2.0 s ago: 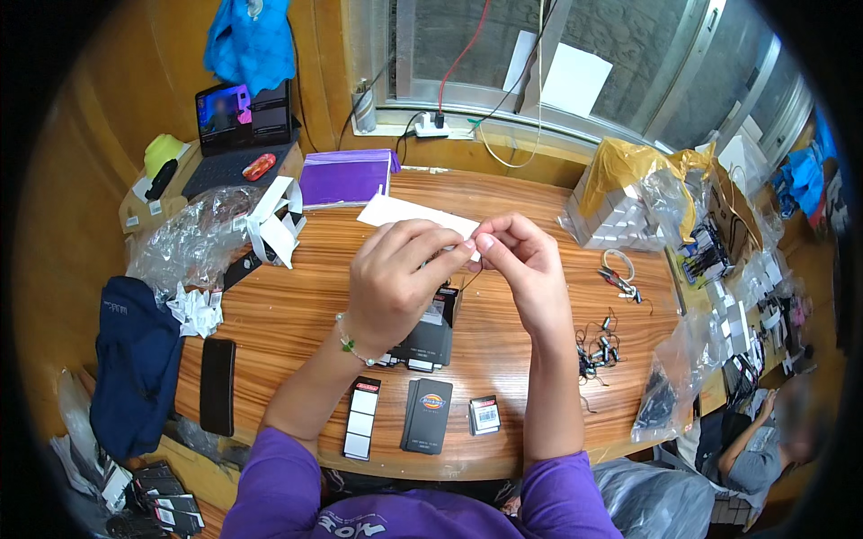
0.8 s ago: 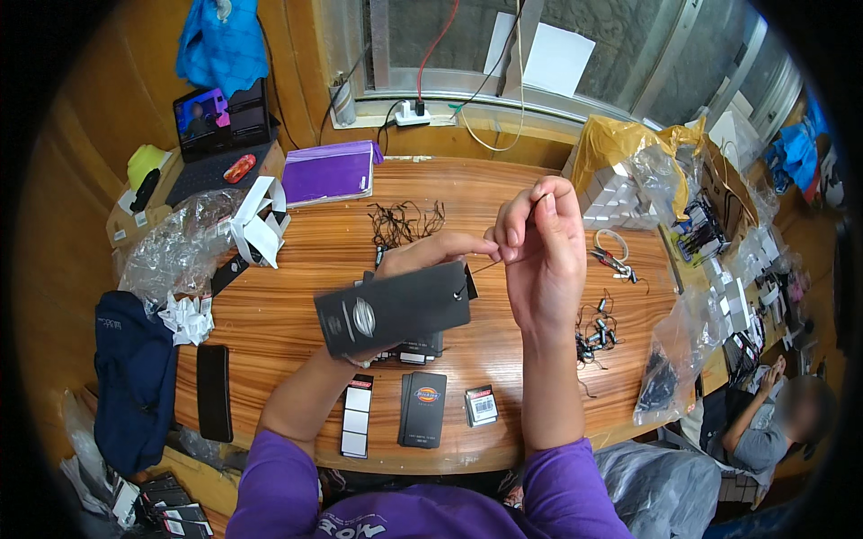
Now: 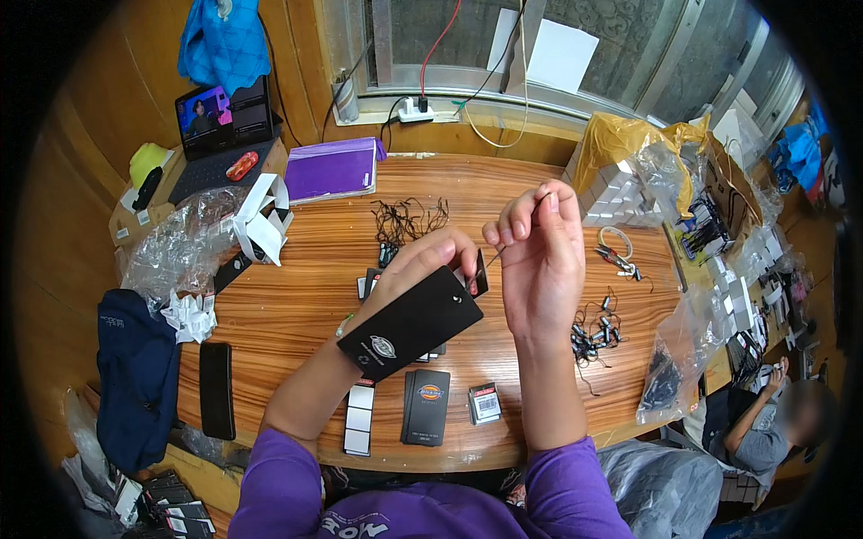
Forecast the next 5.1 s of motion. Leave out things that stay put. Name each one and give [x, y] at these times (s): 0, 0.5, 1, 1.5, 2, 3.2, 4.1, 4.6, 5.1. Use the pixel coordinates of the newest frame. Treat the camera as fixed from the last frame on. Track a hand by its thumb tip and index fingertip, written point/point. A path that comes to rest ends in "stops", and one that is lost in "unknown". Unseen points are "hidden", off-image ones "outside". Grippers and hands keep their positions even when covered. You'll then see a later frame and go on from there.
bundle of hang tags on a black cord: [410, 322] [475, 323] [462, 275] [460, 296] [467, 304] [465, 289] [423, 264] [421, 285] [427, 305]
left hand: [460, 245]/[468, 265] [459, 300]/[495, 265] [464, 279]/[466, 250] [460, 291]/[459, 268] [433, 298]/[449, 284] [428, 245]/[424, 228] [420, 226]/[419, 209] [421, 226]/[417, 226] [424, 247]/[411, 256]
right hand: [555, 193]/[542, 192] [575, 194]/[560, 190] [574, 200]/[559, 195] [563, 197]/[549, 194] [536, 207]/[520, 208] [542, 198]/[530, 198] [471, 220]/[473, 209] [446, 247]/[456, 219] [435, 269]/[449, 238]

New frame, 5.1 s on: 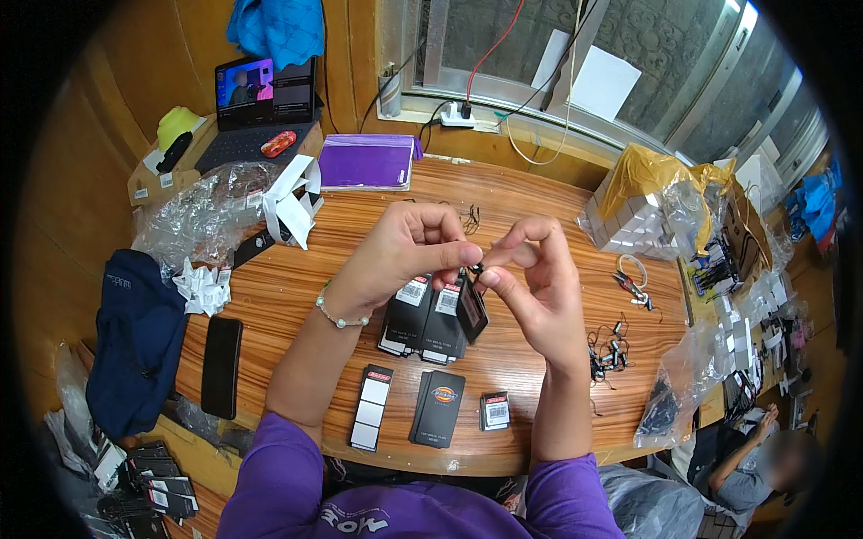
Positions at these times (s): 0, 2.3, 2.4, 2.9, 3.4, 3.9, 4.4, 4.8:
bundle of hang tags on a black cord: [471, 307] [471, 333] [475, 339] [505, 308] [542, 303] [553, 335] [584, 313] [531, 308]
left hand: [477, 251]/[461, 258] [468, 263]/[450, 266] [468, 254]/[451, 257] [474, 239]/[465, 201] [419, 476]/[495, 364] [510, 76]/[509, 91] [513, 177]/[521, 145] [512, 76]/[492, 88]
right hand: [482, 274]/[500, 246] [465, 289]/[452, 304] [465, 282]/[452, 299] [545, 211]/[519, 234] [601, 206]/[579, 217] [617, 233]/[587, 245] [656, 224]/[633, 228] [606, 206]/[577, 222]

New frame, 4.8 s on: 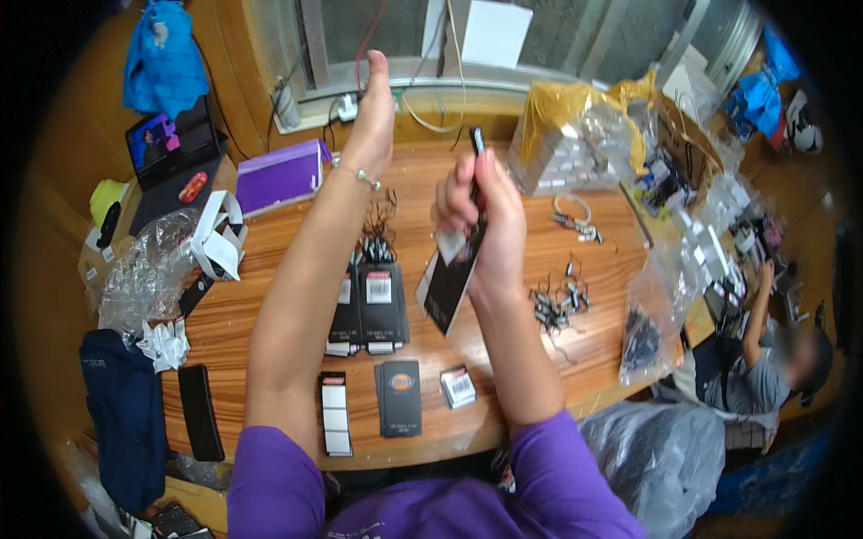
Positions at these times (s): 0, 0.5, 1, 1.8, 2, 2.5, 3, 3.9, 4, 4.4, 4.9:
bundle of hang tags on a black cord: [452, 274] [480, 269] [496, 255] [483, 205] [472, 210] [444, 245] [400, 261] [354, 299] stops
right hand: [507, 151]/[479, 175] [524, 150]/[497, 172] [513, 145]/[490, 164] [521, 148]/[487, 144] [515, 149]/[478, 142] [495, 153]/[473, 147] [504, 151]/[484, 141] [392, 169]/[383, 169] [385, 177]/[382, 171] [533, 324]/[523, 314] [557, 384]/[553, 380]

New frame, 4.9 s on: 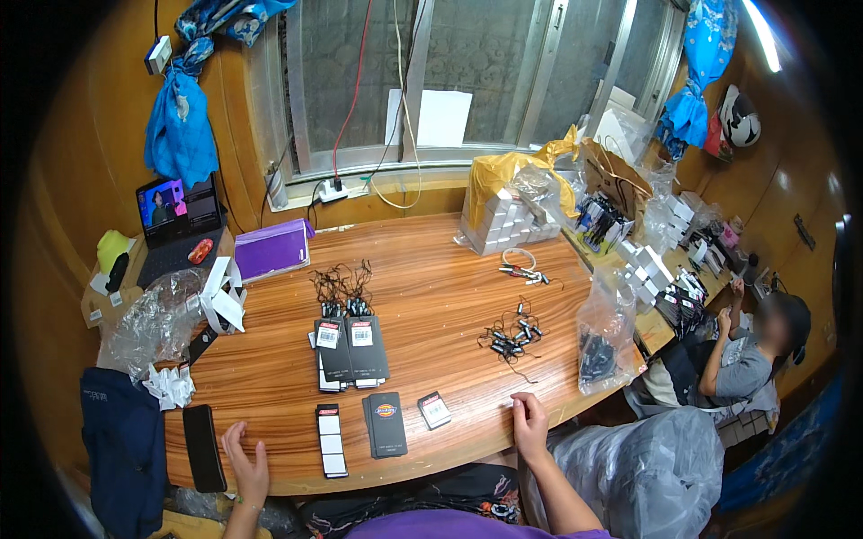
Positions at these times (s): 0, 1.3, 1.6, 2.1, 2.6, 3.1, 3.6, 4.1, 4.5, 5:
left hand: [259, 445]/[242, 426] [270, 442]/[254, 428] [272, 448]/[257, 433] [271, 458]/[256, 441] [270, 458]/[258, 443] [269, 458]/[259, 445] [268, 456]/[261, 445] [271, 460]/[265, 450] [264, 464]/[253, 451] [267, 471]/[257, 459]
right hand: [517, 400]/[514, 399] [509, 389]/[510, 390] [507, 394]/[507, 392] [507, 402]/[506, 401] [506, 402]/[505, 401] [506, 404]/[505, 403] [505, 401]/[504, 400] [508, 406]/[506, 404] [511, 412]/[510, 410] [507, 425]/[506, 420]

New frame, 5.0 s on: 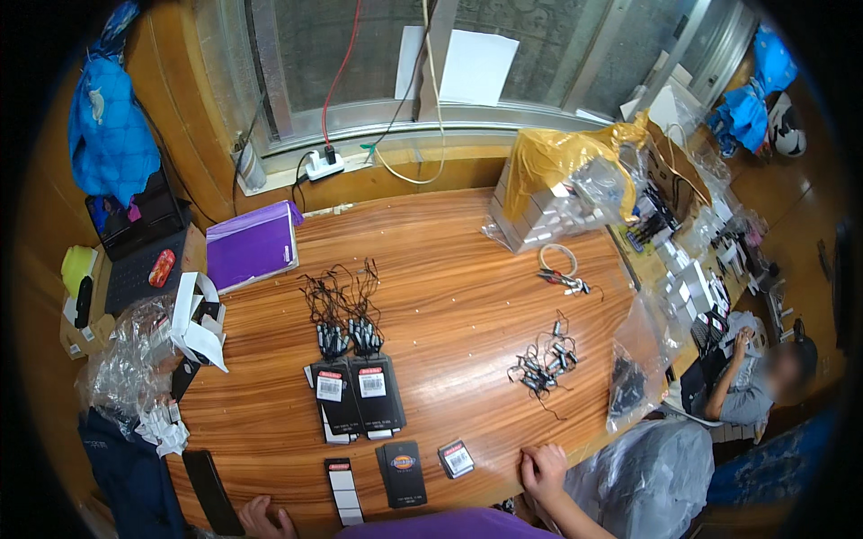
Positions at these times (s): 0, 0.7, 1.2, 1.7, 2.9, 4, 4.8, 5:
black Dickies logo tag: [403, 473] [403, 473] [403, 473] [403, 473] [410, 471] [413, 460] [213, 445] [208, 409]
small barcode tag with red header: [456, 459] [456, 459] [456, 459] [456, 459] [454, 446] [476, 445] [155, 398] [149, 377]
left hand: [280, 510]/[268, 500] [276, 504]/[262, 493] [277, 497]/[261, 485] [279, 498]/[264, 486] [406, 475]/[402, 438] [415, 444]/[415, 428] [138, 454]/[93, 409] [134, 441]/[115, 397]
right hand: [527, 456]/[527, 452] [609, 448]/[606, 450] [488, 427]/[488, 431] [492, 448]/[494, 448] [456, 450]/[455, 430] [481, 440]/[488, 430] [574, 368]/[572, 363] [567, 369]/[570, 362]

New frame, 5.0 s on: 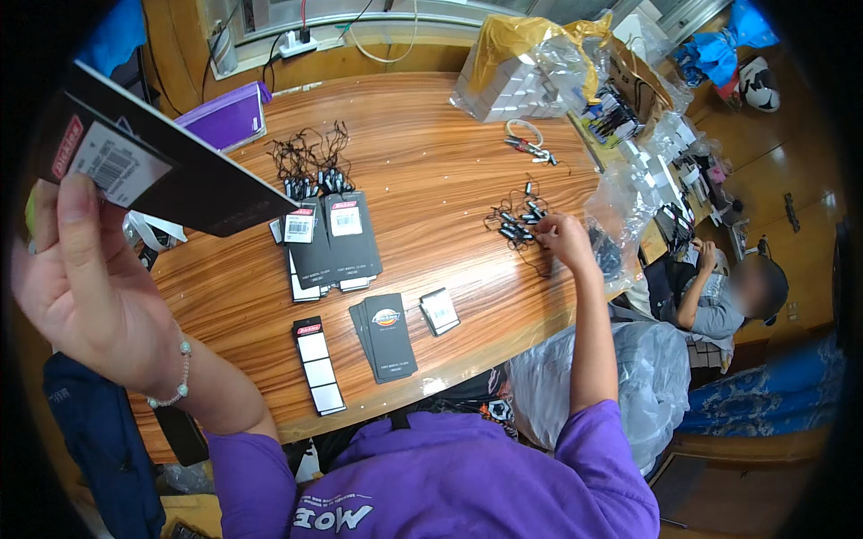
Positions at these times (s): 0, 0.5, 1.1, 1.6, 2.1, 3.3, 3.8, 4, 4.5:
black Dickies logo tag: [169, 155] [150, 162] [373, 179] [363, 177] [353, 179] [313, 136] [329, 122] [334, 111] [336, 114]
small barcode tag with red header: [108, 159] [86, 169] [346, 188] [356, 186] [347, 180] [314, 134] [326, 131] stops
black cord with plastic seal: hidden [532, 211] [514, 131] [398, 125] [375, 119] [354, 128] [348, 121] [345, 113] [342, 104]
left hand: [67, 209]/[67, 159] [61, 219]/[65, 180] [334, 172]/[352, 144] [346, 169]/[357, 157] [355, 155]/[358, 141] [309, 115]/[302, 91] [330, 121]/[320, 95] [326, 118]/[326, 96] [319, 123]/[324, 100]
right hand: [541, 235]/[543, 228] [531, 217]/[534, 210] [530, 128]/[526, 117] [382, 100]/[386, 95] [367, 97]/[364, 89] [360, 104]/[357, 98] [351, 107]/[352, 100] stops

